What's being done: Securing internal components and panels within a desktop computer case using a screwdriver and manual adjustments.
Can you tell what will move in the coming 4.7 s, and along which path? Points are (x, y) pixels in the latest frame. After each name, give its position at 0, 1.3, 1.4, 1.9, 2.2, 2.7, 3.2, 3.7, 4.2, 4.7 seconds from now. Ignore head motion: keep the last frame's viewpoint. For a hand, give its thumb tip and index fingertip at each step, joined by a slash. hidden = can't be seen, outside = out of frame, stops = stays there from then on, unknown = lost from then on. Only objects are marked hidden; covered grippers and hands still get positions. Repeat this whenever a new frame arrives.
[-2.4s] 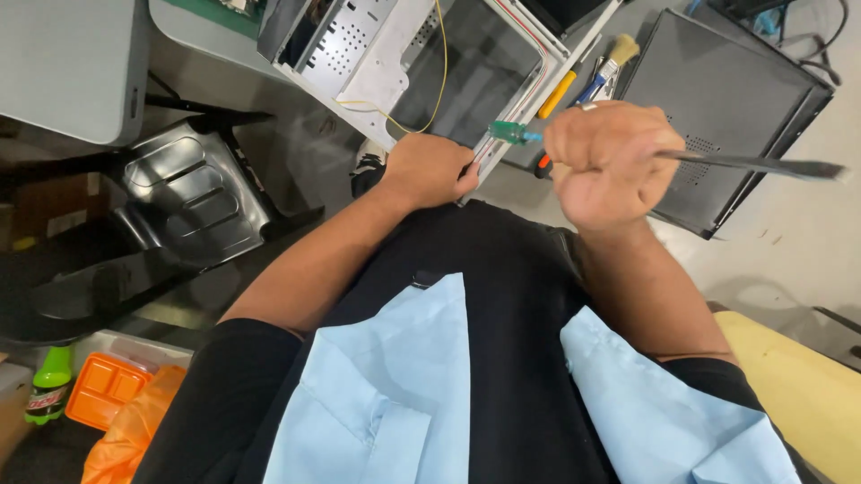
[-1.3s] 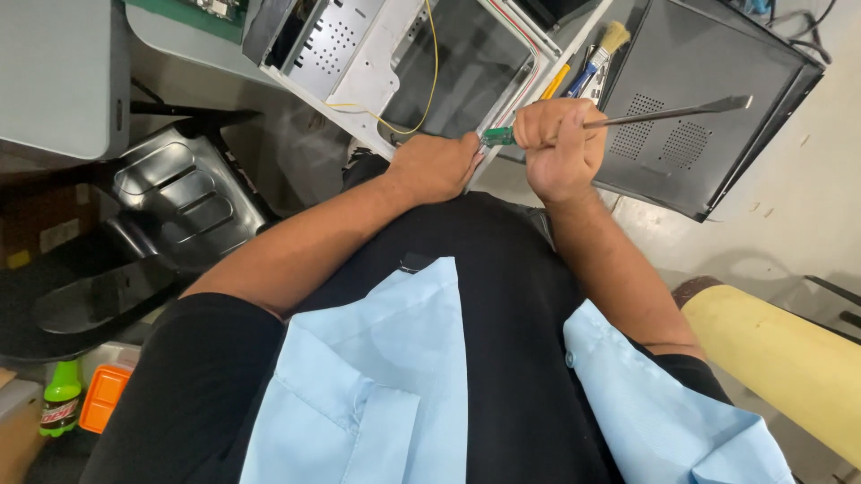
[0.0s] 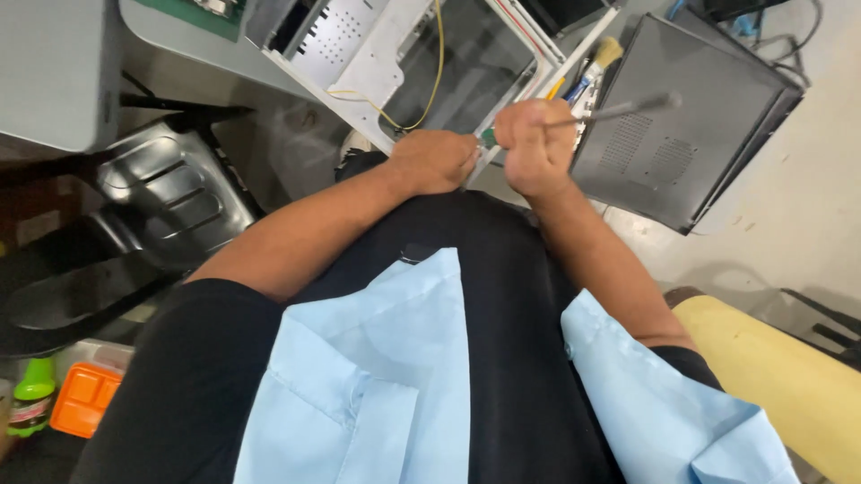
long green-handled flathead screwdriver: (572, 122) (653, 102) (659, 96) (636, 104) (615, 92) (649, 76) (625, 80) (617, 76) (684, 91) (652, 70)
open computer case: (428, 51) (428, 41) (428, 39) (429, 43) (425, 44) (423, 38) (428, 38) (423, 32) (428, 32) (430, 22)
left hand: (475, 154)/(463, 161) (494, 126)/(481, 141) (493, 125)/(479, 138) (494, 120)/(484, 137) (494, 121)/(485, 135) (492, 124)/(484, 137) (500, 112)/(486, 126) (498, 114)/(489, 124) (511, 98)/(496, 114) (512, 104)/(512, 112)
right hand: (535, 107)/(517, 155) (616, 84)/(576, 125) (624, 78)/(583, 119) (572, 84)/(568, 116) (565, 79)/(552, 118) (585, 65)/(566, 106) (575, 65)/(562, 106) (564, 58)/(552, 103) (650, 64)/(607, 109) (595, 45)/(565, 87)

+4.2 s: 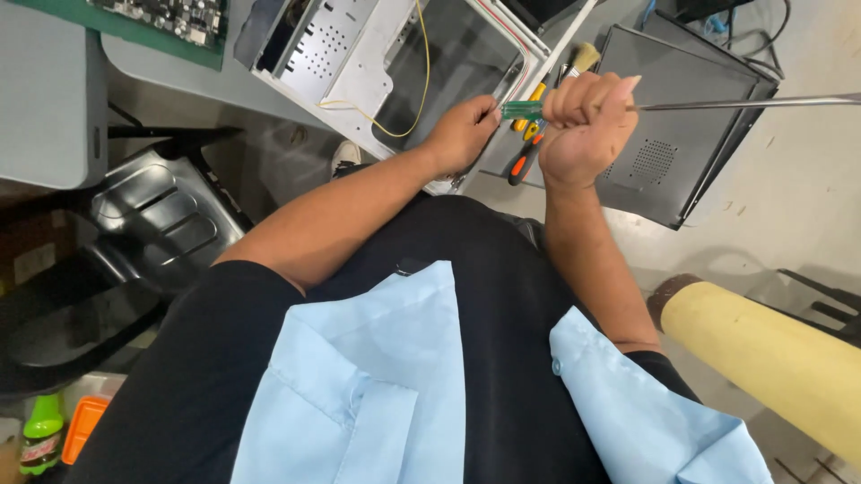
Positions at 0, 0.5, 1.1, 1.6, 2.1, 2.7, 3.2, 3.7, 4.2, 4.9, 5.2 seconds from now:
long green-handled flathead screwdriver: (666, 106) (634, 89) (626, 62) (697, 86) (691, 65) (638, 45) (634, 38) (649, 14) (709, 205) (703, 168) (698, 148)
open computer case: (414, 54) (416, 48) (420, 23) (421, 29) (421, 31) (420, 30) (419, 30) (420, 27) (423, 29) (432, 24) (432, 24)
left hand: (500, 111)/(486, 128) (501, 118)/(502, 126) (499, 113)/(508, 108) (515, 91)/(495, 107) (517, 87)/(499, 105) (516, 95)/(494, 108) (513, 93)/(493, 109) (516, 90)/(496, 106) (526, 70)/(519, 83) (454, 62)/(473, 71) (459, 3)/outside
right hand: (631, 83)/(593, 125) (578, 68)/(552, 106) (590, 42)/(561, 93) (651, 59)/(606, 105) (651, 38)/(602, 84) (588, 33)/(573, 76) (596, 14)/(569, 73) outside/(587, 61) (688, 186)/(650, 206) (678, 157)/(640, 181) (668, 132)/(622, 159)

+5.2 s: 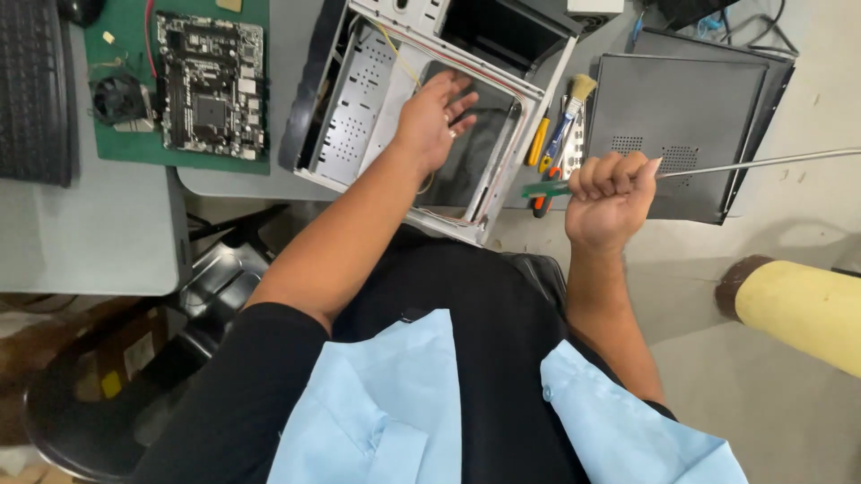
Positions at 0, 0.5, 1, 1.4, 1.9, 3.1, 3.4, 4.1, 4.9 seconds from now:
long green-handled flathead screwdriver: (686, 173) (619, 184) (643, 171) (650, 195) (642, 243) (630, 223) (528, 204) (505, 200) (499, 200)
open computer case: (428, 101) (437, 82) (431, 78) (431, 78) (436, 83) (431, 91) (432, 93) (425, 94) (419, 91)
left hand: (447, 84)/(453, 73) (453, 60)/(466, 75) (436, 123)/(457, 127) (489, 152)/(493, 149) (488, 201)/(478, 196) (471, 216)/(463, 213) (469, 216)/(464, 215) (468, 214)/(466, 213) (466, 223)/(458, 217)
right hand: (654, 164)/(618, 193) (585, 172)/(552, 198) (609, 160)/(570, 184) (632, 183)/(592, 204) (628, 228)/(597, 246) (620, 206)/(592, 232) (512, 189)/(517, 213) (490, 206)/(496, 225) (481, 218)/(495, 217)

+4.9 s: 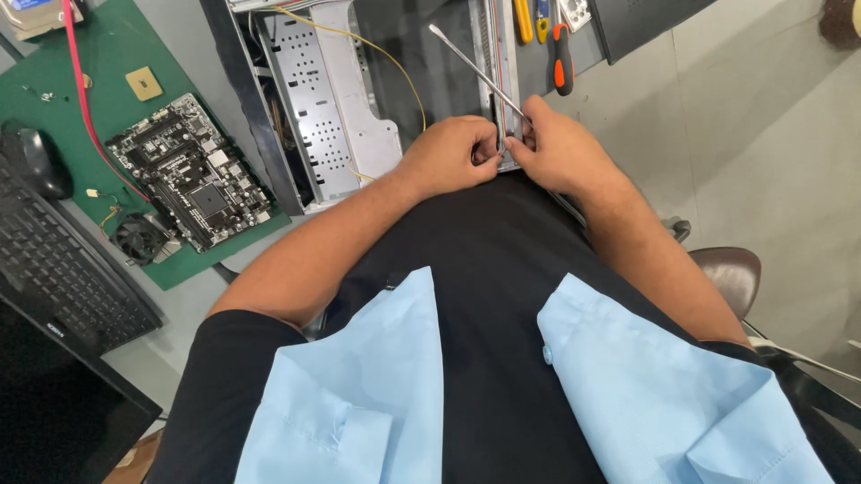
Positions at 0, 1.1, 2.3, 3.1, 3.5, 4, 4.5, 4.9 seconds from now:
long green-handled flathead screwdriver: (518, 113) (528, 41) outside outside outside outside outside outside
open computer case: (366, 56) (357, 40) (356, 33) (356, 35) (358, 36) (355, 35) stops
left hand: (498, 162)/(486, 160) (495, 59)/(478, 83) (492, 27)/(474, 45) (493, 30)/(477, 54) (493, 29)/(477, 55) (486, 4)/(474, 31) stops
right hand: (510, 144)/(525, 133) (509, 55)/(516, 59) outside outside outside outside outside/(494, 15) (496, 4)/(519, 20)

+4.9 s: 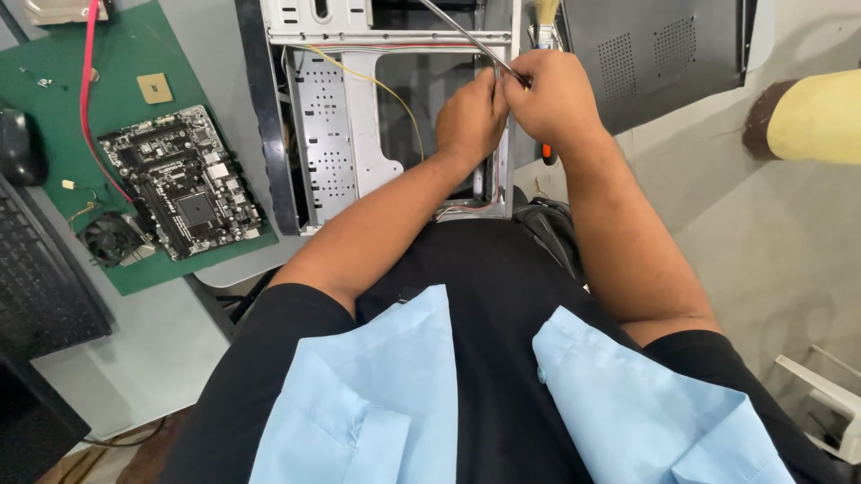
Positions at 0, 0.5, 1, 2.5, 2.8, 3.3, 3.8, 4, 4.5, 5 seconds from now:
long green-handled flathead screwdriver: (511, 73) (504, 71) (537, 98) (507, 183) (502, 189) (507, 199) (497, 218) (498, 218) (507, 225) (508, 225)
left hand: (504, 78)/(492, 101) (497, 102)/(488, 112) (483, 214)/(469, 208) (473, 198)/(463, 189) (468, 125)/(487, 109) (478, 88)/(499, 81) (486, 123)/(498, 130) (494, 156)/(490, 163) (490, 140)/(488, 150) (489, 138)/(482, 148)
right hand: (513, 81)/(532, 97) (512, 85)/(515, 105) (538, 114)/(525, 93) (507, 189)/(503, 172) (507, 194)/(504, 183) (503, 206)/(504, 185) (502, 217)/(504, 200) (506, 221)/(499, 201) (508, 227)/(501, 209) (500, 230)/(497, 207)

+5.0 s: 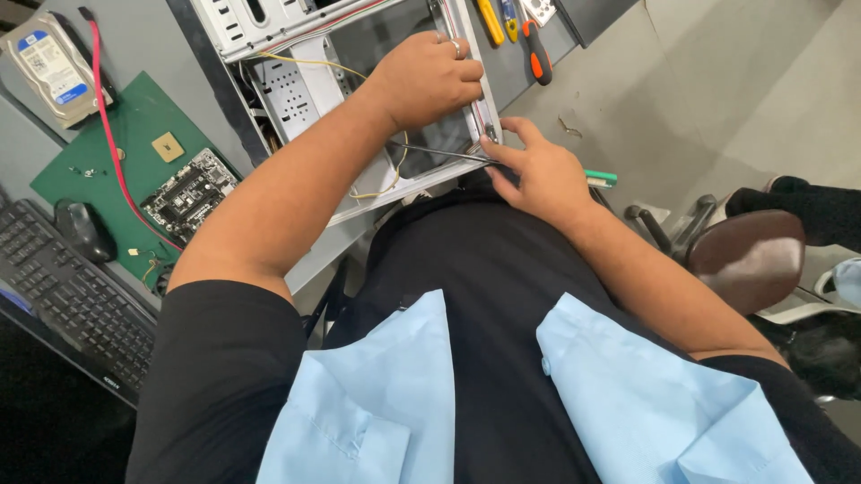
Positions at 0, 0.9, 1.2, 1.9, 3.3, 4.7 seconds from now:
long green-handled flathead screwdriver: (500, 163) (513, 164) (527, 135) (557, 2) outside (473, 24)
open computer case: (331, 67) (336, 67) (344, 56) (358, 56) (340, 71) (340, 73)
thin yellow wire: (405, 142) (405, 142) (405, 142) (405, 142) (405, 142) (249, 146)
left hand: (456, 83)/(451, 95) (472, 144)/(472, 146) (483, 127)/(477, 131) (463, 145)/(446, 136) (290, 54)/(309, 60) (310, 50)/(323, 53)
right hand: (494, 171)/(483, 148) (502, 170)/(481, 146) (531, 144)/(510, 121) (573, 15)/(559, 13) outside (328, 137)/(328, 135)

